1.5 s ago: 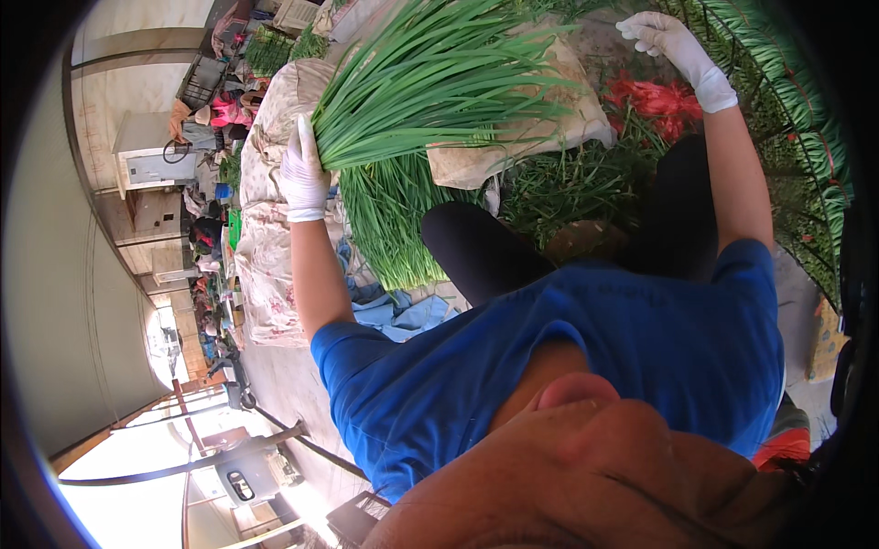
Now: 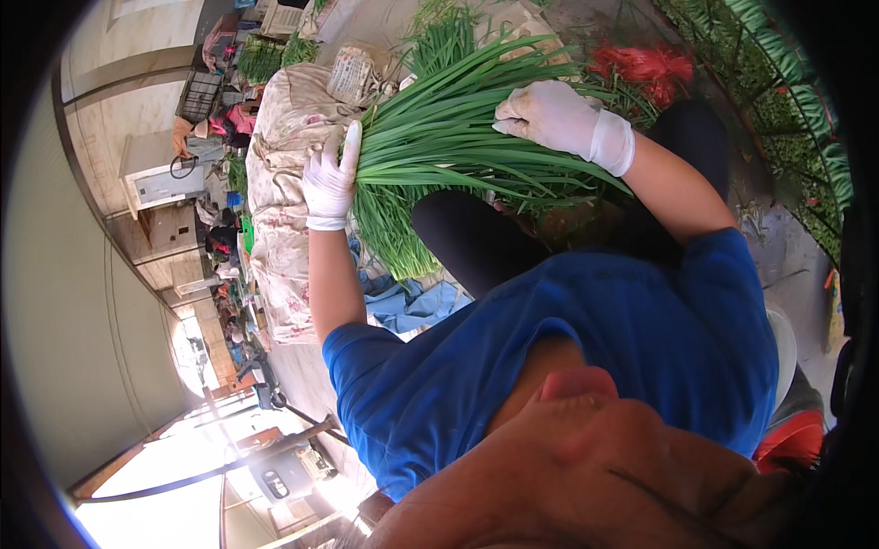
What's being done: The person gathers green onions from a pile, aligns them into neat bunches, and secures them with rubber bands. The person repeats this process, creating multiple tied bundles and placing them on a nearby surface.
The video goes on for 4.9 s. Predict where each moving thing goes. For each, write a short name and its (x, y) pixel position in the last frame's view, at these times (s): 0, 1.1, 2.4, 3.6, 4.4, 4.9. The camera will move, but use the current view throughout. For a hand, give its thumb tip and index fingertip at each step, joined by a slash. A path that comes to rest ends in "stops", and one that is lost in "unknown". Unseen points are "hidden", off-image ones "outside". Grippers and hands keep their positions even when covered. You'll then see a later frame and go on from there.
bunch of green onions: (453, 126) (389, 63) (473, 119) (481, 20) (464, 46) (464, 46)
left hand: (344, 159)/(355, 121) (376, 186)/(373, 161) (456, 217)/(476, 197) (401, 185)/(383, 187) (392, 129)/(379, 128) (393, 128)/(380, 119)
right hand: (506, 125)/(506, 115) (643, 43)/(665, 37) (631, 24)/(635, 15) (478, 60)/(499, 39) (399, 100)/(423, 87) (392, 96)/(417, 93)

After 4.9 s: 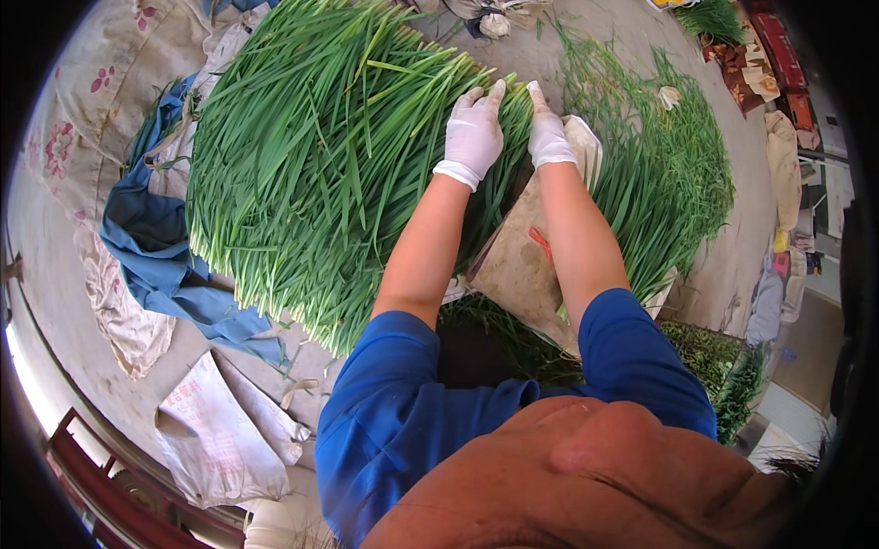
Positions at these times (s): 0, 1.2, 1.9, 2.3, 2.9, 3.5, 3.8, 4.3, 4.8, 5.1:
bunch of green onions: (505, 151) (504, 179) (706, 508) (652, 484) (702, 429) (703, 391) (664, 456) (644, 493) (626, 507) (623, 513)
left hand: (489, 115)/(504, 86) (482, 136)/(481, 145) (679, 439)/(701, 419) (658, 417)/(675, 418) (693, 425)/(715, 397) (683, 401)/(700, 376) (678, 450)/(708, 401) (668, 450)/(724, 388) (617, 512)/(704, 475) (625, 500)/(709, 470)
right hand: (534, 83)/(531, 110) (584, 99)/(588, 74) (657, 529)/outside (574, 539)/(587, 548) (672, 432)/(689, 395) (673, 385)/(683, 347) (653, 423)/(638, 388) (634, 443)/(638, 427) (608, 445)/(606, 437) (612, 460)/(623, 438)

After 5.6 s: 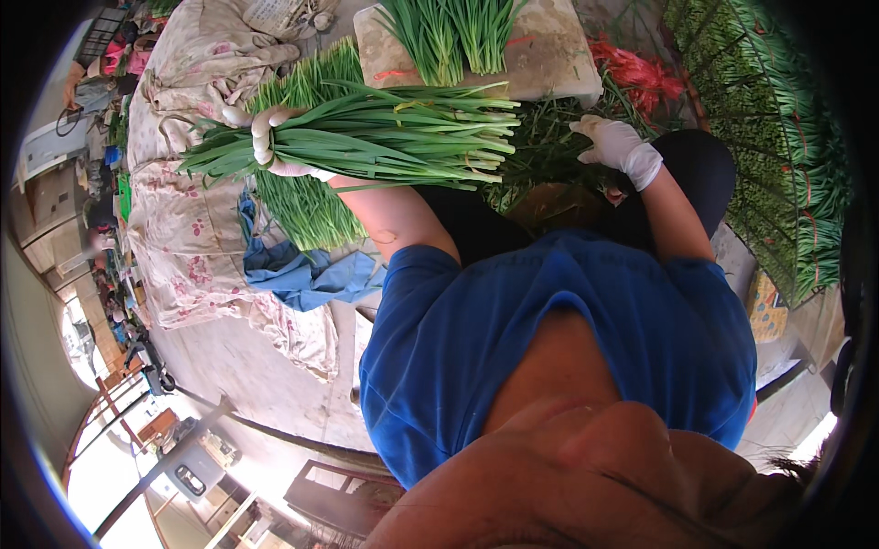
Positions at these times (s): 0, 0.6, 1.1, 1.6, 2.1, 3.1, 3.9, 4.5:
bunch of green onions: (364, 136) (371, 132) (383, 119) (368, 115) (373, 110) (371, 102) (355, 97) (367, 95)
left hand: (265, 145)/(232, 111) (271, 142)/(243, 105) (300, 114)/(276, 75) (282, 115)/(261, 84) (290, 114)/(258, 85) (291, 112)/(272, 90) (267, 118)/(247, 108) (287, 91)/(280, 78)
right hand: (569, 142)/(563, 114) (577, 76)/(565, 72) (489, 98)/(479, 82) (587, 93)/(582, 89) (520, 116)/(514, 112) (482, 116)/(471, 101) (587, 142)/(586, 131) (509, 87)/(519, 83)

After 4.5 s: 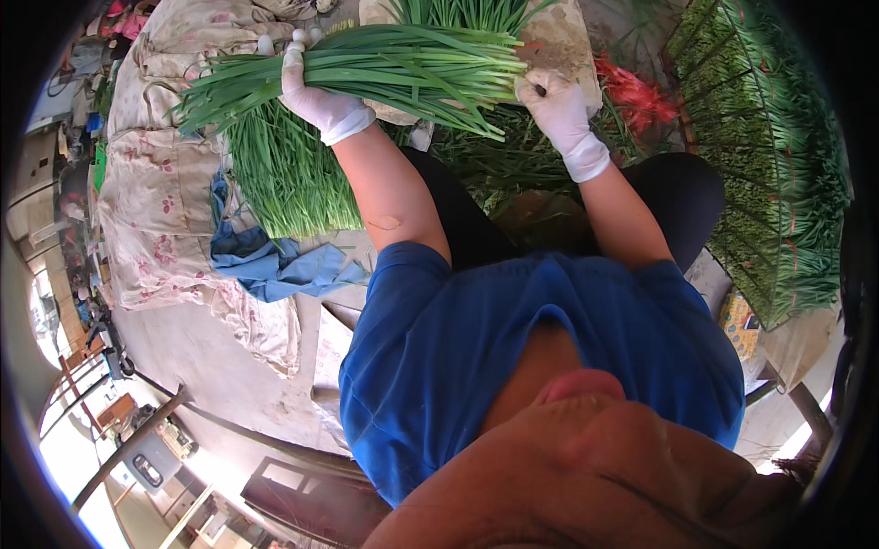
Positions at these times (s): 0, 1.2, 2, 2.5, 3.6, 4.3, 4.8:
bunch of green onions: (374, 71) (362, 79) (347, 57) (323, 62) (353, 63) stops
left hand: (290, 55)/(285, 40) (285, 76)/(271, 68) (288, 95)/(296, 72) (287, 101)/(289, 86) (297, 93)/(302, 76) (306, 89)/(312, 72) (307, 86)/(313, 69)
right hand: (517, 86)/(526, 85) (505, 119)/(496, 112) (503, 114)/(494, 100) (562, 106)/(558, 105) (477, 57)/(474, 50) (421, 41)/(424, 4) (434, 55)/(429, 26)

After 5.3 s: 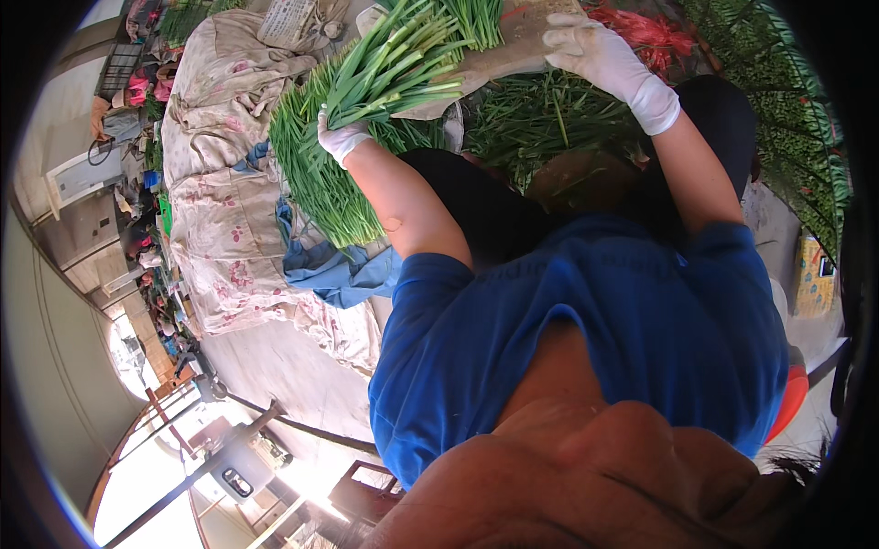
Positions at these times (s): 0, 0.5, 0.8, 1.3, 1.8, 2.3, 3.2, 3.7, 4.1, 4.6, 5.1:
bunch of green onions: (371, 77) (369, 86) (369, 87) (359, 93) (377, 88) (370, 86) (359, 99) (373, 104) stops
left hand: (320, 112)/(323, 96) (313, 113)/(319, 93) (311, 115)/(318, 96) (307, 117)/(314, 98) (300, 115)/(297, 97) (298, 125)/(296, 104) (301, 122)/(303, 99) (298, 120)/(297, 102) (298, 121)/(295, 104) (301, 112)/(295, 93) (296, 120)/(292, 102)
right hand: (551, 53)/(536, 39) (430, 59)/(420, 52) (427, 56)/(425, 53) (590, 111)/(587, 99) (452, 63)/(441, 44) (431, 58)/(435, 45) (566, 103)/(572, 90) (475, 60)/(463, 57) (546, 73)/(552, 76) (480, 64)/(458, 55) (514, 74)/(509, 72)

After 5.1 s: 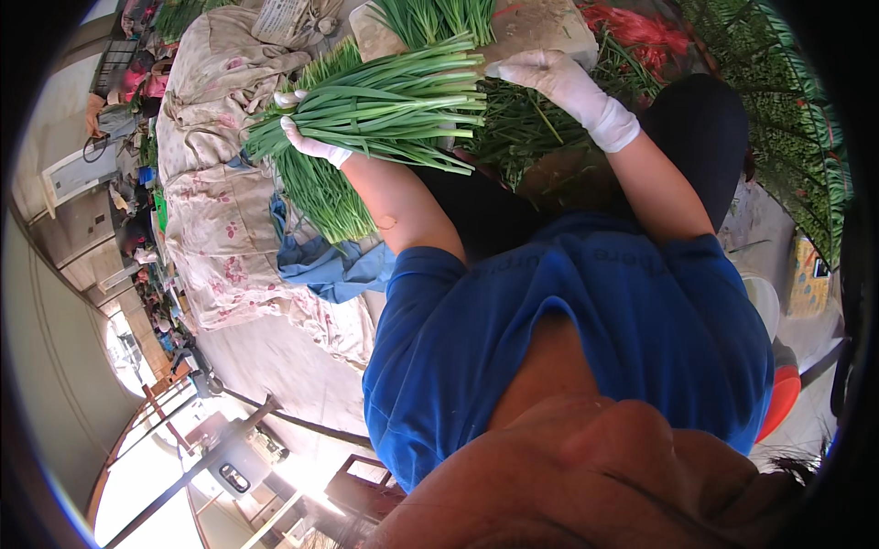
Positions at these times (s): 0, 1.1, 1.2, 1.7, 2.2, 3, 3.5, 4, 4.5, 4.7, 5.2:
bunch of green onions: (368, 106) (362, 119) (359, 120) (363, 122) (364, 120) (365, 119) (367, 117) (365, 119) (358, 147) (359, 144) (355, 151)
left hand: (288, 119)/(284, 101) (281, 134)/(265, 112) (278, 140)/(259, 118) (286, 137)/(263, 112) (286, 131)/(261, 111) (286, 130)/(263, 108) (288, 118)/(273, 97) (282, 129)/(266, 108) (287, 167)/(245, 151) (291, 165)/(246, 145) (282, 176)/(243, 159)
right hand: (505, 74)/(499, 71) (514, 65)/(502, 63) (520, 82)/(503, 79) (465, 120)/(459, 102) (468, 92)/(454, 94) (489, 105)/(475, 102) (521, 88)/(519, 70) (509, 58)/(498, 60) (551, 94)/(539, 84) (522, 99)/(506, 87) (505, 119)/(502, 111)

